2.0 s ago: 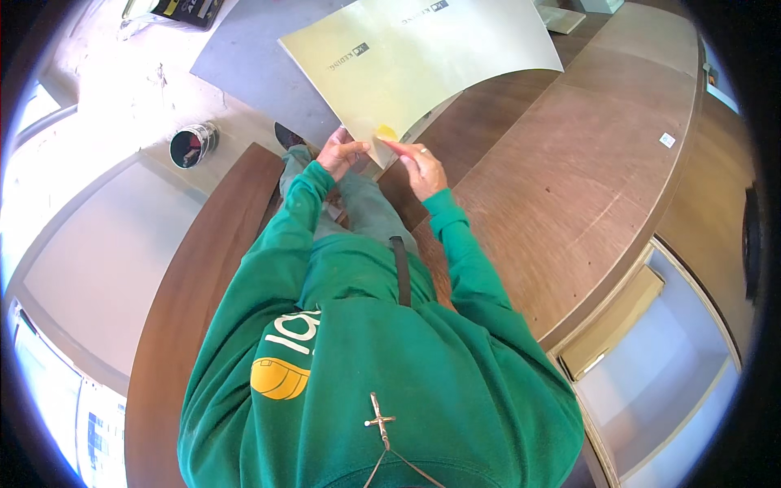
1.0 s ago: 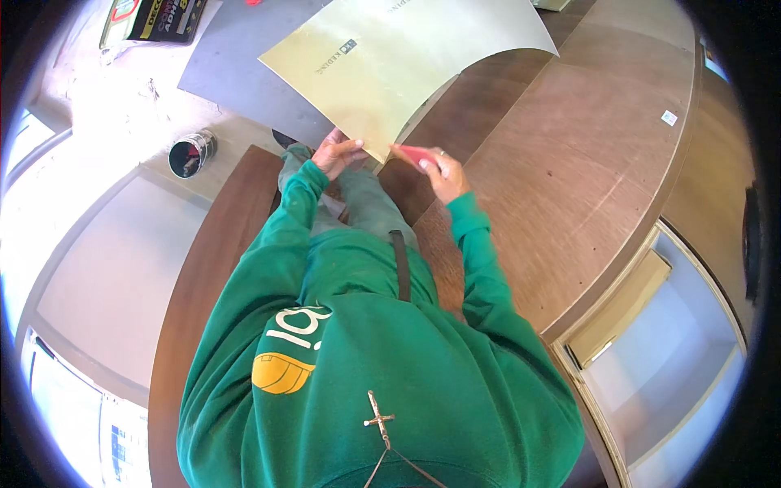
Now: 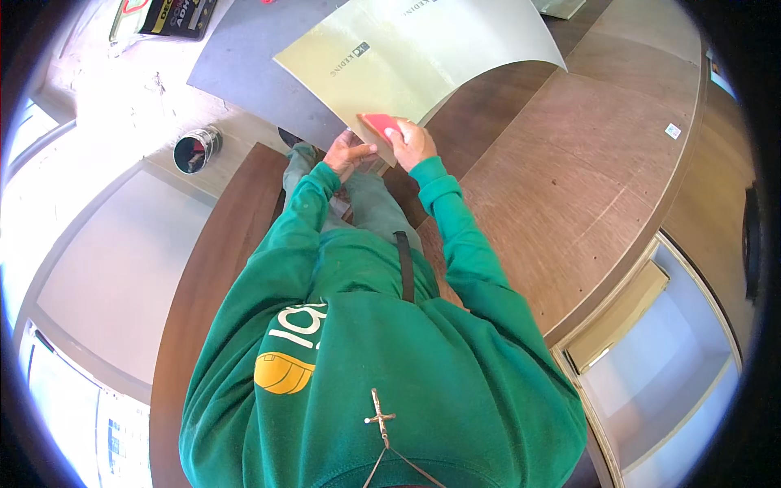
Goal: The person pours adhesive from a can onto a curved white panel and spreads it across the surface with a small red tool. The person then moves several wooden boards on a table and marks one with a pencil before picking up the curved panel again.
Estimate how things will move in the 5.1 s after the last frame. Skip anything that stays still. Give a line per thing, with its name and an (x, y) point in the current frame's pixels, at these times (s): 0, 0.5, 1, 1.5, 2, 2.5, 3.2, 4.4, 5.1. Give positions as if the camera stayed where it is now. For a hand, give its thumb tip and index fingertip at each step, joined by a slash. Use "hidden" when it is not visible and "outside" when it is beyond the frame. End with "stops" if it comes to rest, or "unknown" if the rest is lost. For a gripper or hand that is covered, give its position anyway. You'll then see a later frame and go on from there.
curved cream laminate sheet: (412, 46) (413, 45) (414, 44) (414, 42) (417, 43) (418, 30) (415, 14) outside outside
red glue spreader: (379, 124) (380, 119) (362, 129) (379, 141) (378, 152) (447, 85) outside outside (399, 11)
left hand: (373, 145)/(371, 127) (338, 106)/(361, 107) (334, 106)/(361, 107) (335, 107)/(361, 107) (342, 105)/(365, 108) (343, 102)/(368, 102) (360, 100)/(366, 94) (380, 96)/(382, 87) (383, 94)/(379, 82)
right hand: (393, 128)/(395, 123) (389, 126)/(391, 121) (380, 140)/(371, 130) (396, 150)/(387, 140) (394, 159)/(390, 150) (451, 87)/(449, 80) outside outside (416, 22)/(404, 7)

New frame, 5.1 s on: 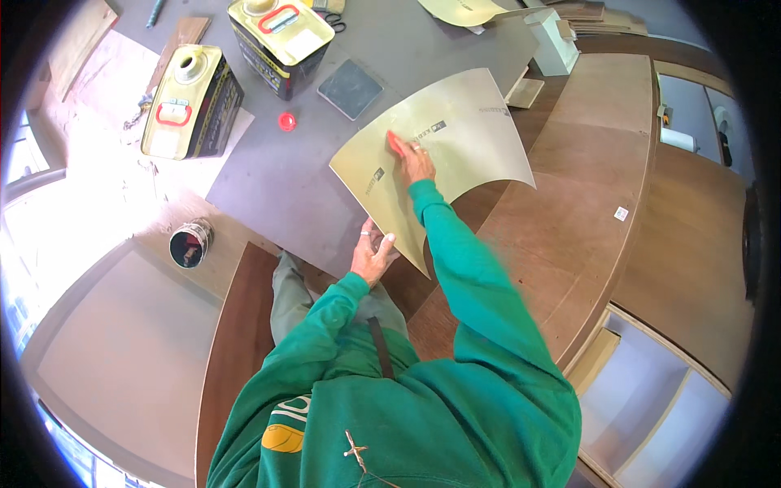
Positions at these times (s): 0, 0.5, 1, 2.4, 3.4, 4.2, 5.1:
curved cream laminate sheet: (427, 149) (439, 148) (433, 140) outside outside stops
red glue spreader: (395, 143) (490, 217) (512, 223) (528, 166) (493, 153) (374, 150) (294, 25)
left hand: (390, 236)/(384, 221) (398, 222)/(388, 199) (392, 211)/(380, 185) outside (340, 188)/(320, 181) (255, 239)/(249, 228) (228, 146)/(168, 148)
right hand: (409, 154)/(400, 138) (490, 223)/(490, 212) (510, 228)/(507, 219) (527, 171)/(522, 162) (504, 156)/(491, 145) (402, 151)/(388, 143) (412, 230)/(412, 223)

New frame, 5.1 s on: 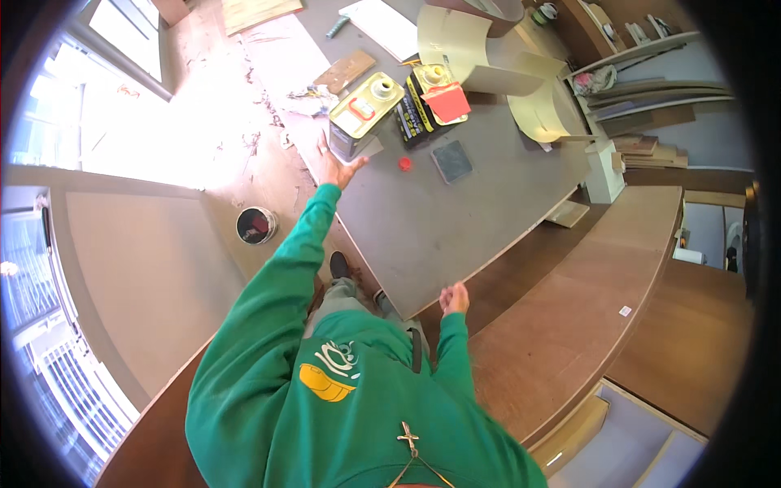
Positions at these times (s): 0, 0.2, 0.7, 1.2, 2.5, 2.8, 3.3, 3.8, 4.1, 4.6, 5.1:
left hand: (362, 157)/(319, 132) (372, 139)/(333, 121) (327, 186)/(308, 174) (318, 262)/(296, 252) (295, 241)/(280, 234) (255, 213)/(248, 214) (212, 242)/(215, 243) (173, 169)/(175, 172) (145, 124)/(148, 131) (154, 156)/(160, 160) (120, 103)/(124, 110)
right hand: (457, 284)/(458, 281) (450, 322)/(452, 319) (433, 257)/(436, 249) (419, 264)/(419, 257) (415, 261)/(421, 247) (355, 212)/(356, 202) (254, 159)/(252, 156) (231, 117)/(231, 118) (216, 56)/(216, 58) (213, 45)/(215, 46) outside

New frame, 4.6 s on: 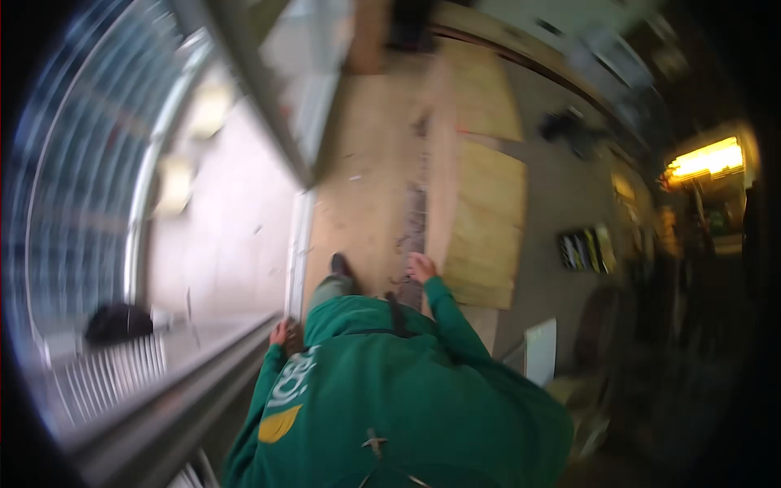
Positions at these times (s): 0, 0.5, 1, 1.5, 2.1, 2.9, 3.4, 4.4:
curved plywood board: (478, 90) (478, 90) (478, 90) (478, 90) (474, 97) (473, 94) (476, 90) (450, 243)
left hand: (283, 318)/(287, 320) (263, 207)/(261, 210) (283, 230)/(277, 242) (347, 121)/(340, 124) (435, 55)/(438, 55) (452, 58)/(456, 56) (453, 50)/(452, 52) (530, 190)/(517, 200)
right hand: (409, 257)/(409, 252) (454, 157)/(470, 150) (464, 135)/(478, 129) (480, 133)/(493, 136) (467, 156)/(476, 169) (482, 138)/(473, 149) (494, 145)/(485, 156) (336, 314)/(344, 310)

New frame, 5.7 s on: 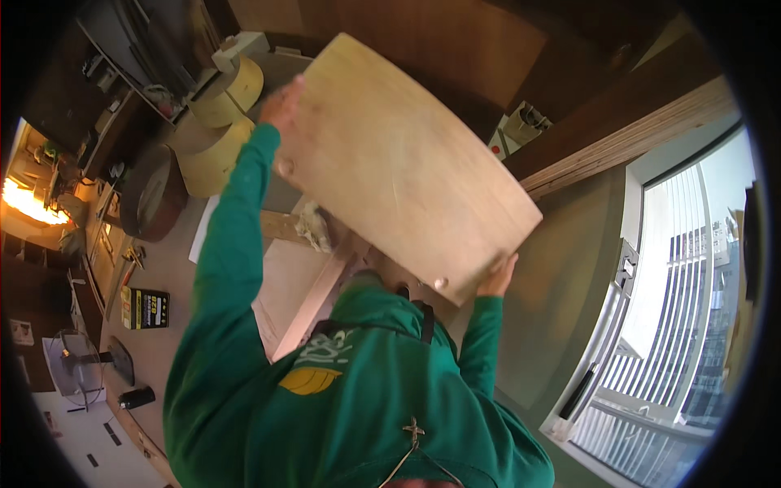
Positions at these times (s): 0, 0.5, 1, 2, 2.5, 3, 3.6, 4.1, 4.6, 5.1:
red glue spreader: hidden hidden (279, 116) (279, 116) (279, 116) (279, 116) (279, 116) (274, 94) (213, 173) (330, 359)
black and gold adhesive can: hidden (284, 125) (284, 125) (284, 125) (284, 125) (284, 125) (279, 140) (277, 111) (227, 209) (346, 370)
curved plywood board: (400, 168) (399, 112) (403, 139) (398, 122) (392, 114) stops
left hand: (300, 85)/(301, 95) (326, 35)/(309, 49) (340, 87)/(333, 103) (363, 72)/(356, 78) (404, 154)/(399, 157) (339, 230)/(335, 232) (296, 277)/(292, 279) (327, 305)/(323, 309) (367, 335)/(364, 341) (396, 354)/(396, 360)
right hand: (517, 256)/(508, 248) (494, 164)/(480, 162) (474, 160)/(467, 174) (461, 139)/(459, 158) (442, 139)/(450, 135) (325, 115)/(320, 93) (306, 127)/(282, 98) (293, 98)/(270, 72) (247, 170)/(194, 141) (346, 354)/(312, 344)

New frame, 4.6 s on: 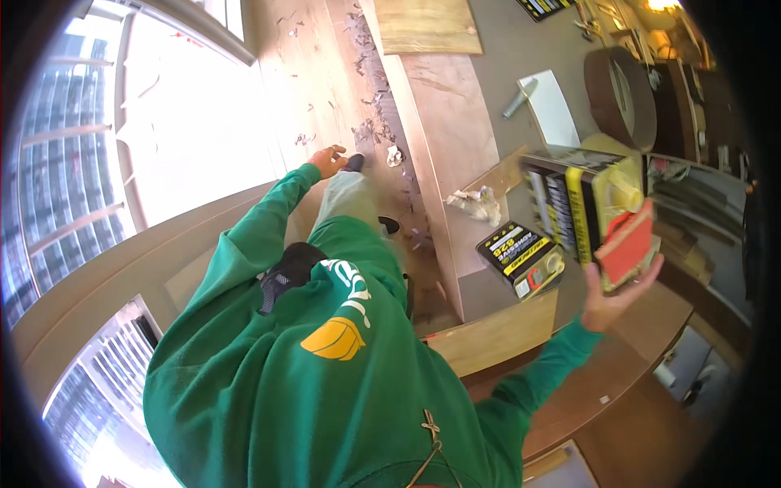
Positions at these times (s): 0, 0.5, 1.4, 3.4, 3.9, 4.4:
red glue spreader: (625, 245) (351, 110) (391, 126) (505, 270) (501, 256) (503, 247)
black and gold adhesive can: (588, 210) (327, 112) (384, 119) hidden hidden hidden
black and gold adhesive can: (521, 259) (521, 259) (521, 259) (506, 245) (503, 232) (509, 229)
left hand: (345, 161)/(342, 152) (306, 165)/(301, 159) (305, 180)/(301, 169) (311, 138)/(304, 129) (353, 110)/(346, 102) (345, 126)/(337, 118)
right hand: (592, 262)/(656, 255) (344, 129)/(380, 105) (381, 140)/(409, 126) (477, 248)/(496, 265) (480, 235)/(493, 262) (488, 223)/(488, 256)

